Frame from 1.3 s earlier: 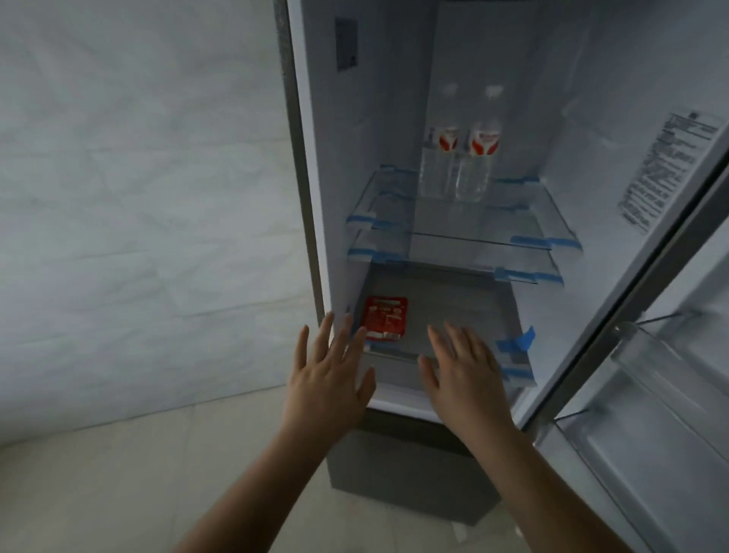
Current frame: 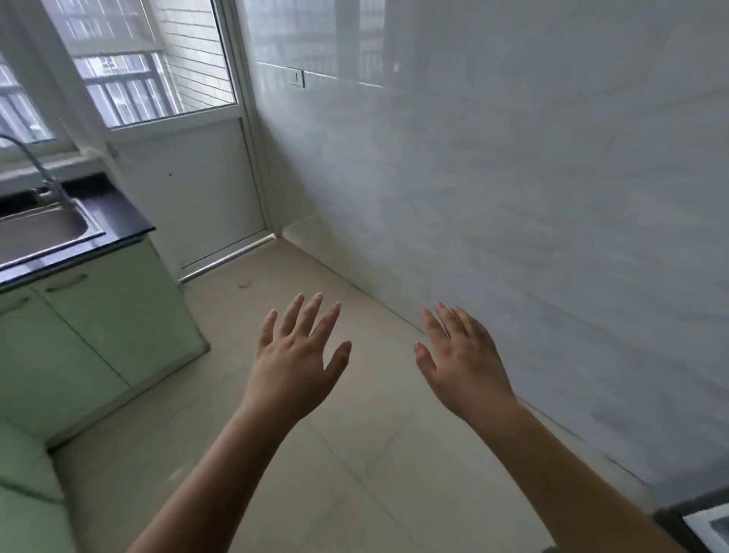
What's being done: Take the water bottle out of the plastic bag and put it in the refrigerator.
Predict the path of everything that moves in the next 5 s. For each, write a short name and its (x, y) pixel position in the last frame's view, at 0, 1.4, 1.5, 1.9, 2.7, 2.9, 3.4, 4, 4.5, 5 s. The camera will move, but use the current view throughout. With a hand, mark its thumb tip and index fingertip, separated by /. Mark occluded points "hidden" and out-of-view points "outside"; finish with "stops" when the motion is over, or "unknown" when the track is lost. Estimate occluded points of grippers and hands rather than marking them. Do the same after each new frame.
left hand: (347, 341)/(336, 296) outside outside outside outside outside outside outside outside outside
right hand: (421, 342)/(425, 307) outside outside outside outside outside outside outside outside outside

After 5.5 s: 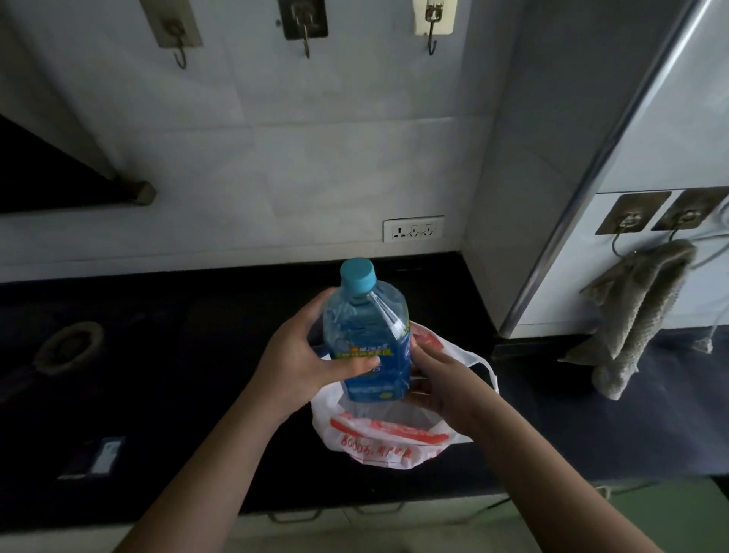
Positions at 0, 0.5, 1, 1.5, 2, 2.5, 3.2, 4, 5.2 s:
blue water bottle: (368, 336) (217, 467) outside hidden hidden hidden hidden hidden hidden
left hand: (372, 365)/(360, 300) outside/(162, 448) outside unknown
right hand: (407, 341)/(391, 347) (284, 446)/(264, 458) outside outside unknown

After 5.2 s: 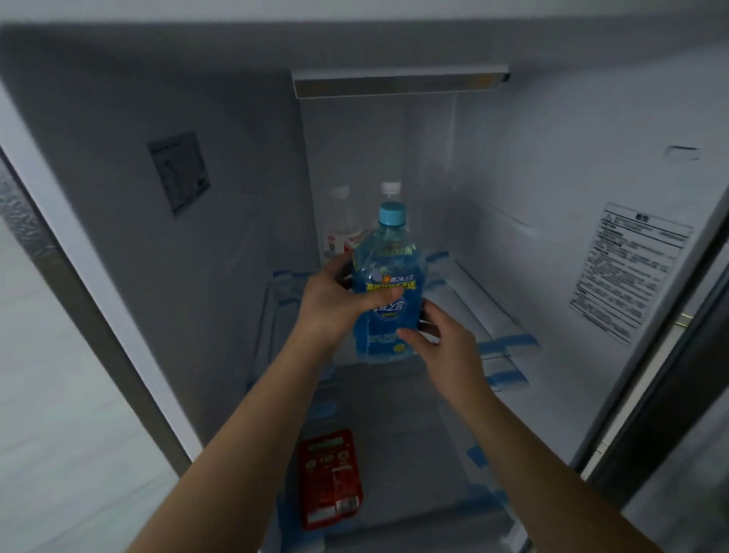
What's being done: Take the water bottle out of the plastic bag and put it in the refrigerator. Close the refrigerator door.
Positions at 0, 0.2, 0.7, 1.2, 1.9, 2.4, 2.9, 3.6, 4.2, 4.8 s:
blue water bottle: (388, 288) (386, 286) (381, 280) stops
gray refrigerator door: (687, 479) (687, 479) (687, 479) (687, 479) (687, 479) (687, 479) (687, 479) (687, 479) (687, 479) outside
left hand: (398, 294)/(377, 259) (395, 290)/(370, 260) (390, 282)/(354, 257) (387, 276)/(357, 250) (362, 319)/(334, 292) (300, 486)/(298, 416) outside/(361, 527) unknown
right hand: (398, 328)/(402, 301) (396, 322)/(400, 298) (392, 312)/(396, 290) (389, 307)/(395, 287) (395, 324)/(407, 291) (346, 453)/(370, 405) outside unknown

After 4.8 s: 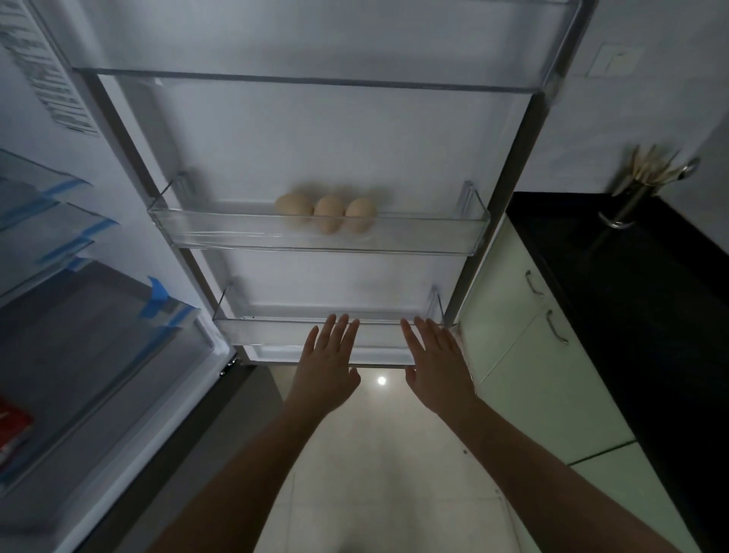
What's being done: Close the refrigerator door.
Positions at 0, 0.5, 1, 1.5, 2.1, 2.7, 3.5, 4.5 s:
gray refrigerator door: (325, 165) (308, 184) (309, 217) (304, 218) (225, 255) (53, 230) outside outside
left hand: (358, 365)/(353, 318) (344, 399)/(335, 356) (465, 412)/(438, 338) (358, 513)/(333, 437) outside outside unknown
right hand: (407, 372)/(409, 324) (392, 435)/(393, 382) (493, 418)/(494, 360) (476, 449)/(506, 371) outside outside outside outside

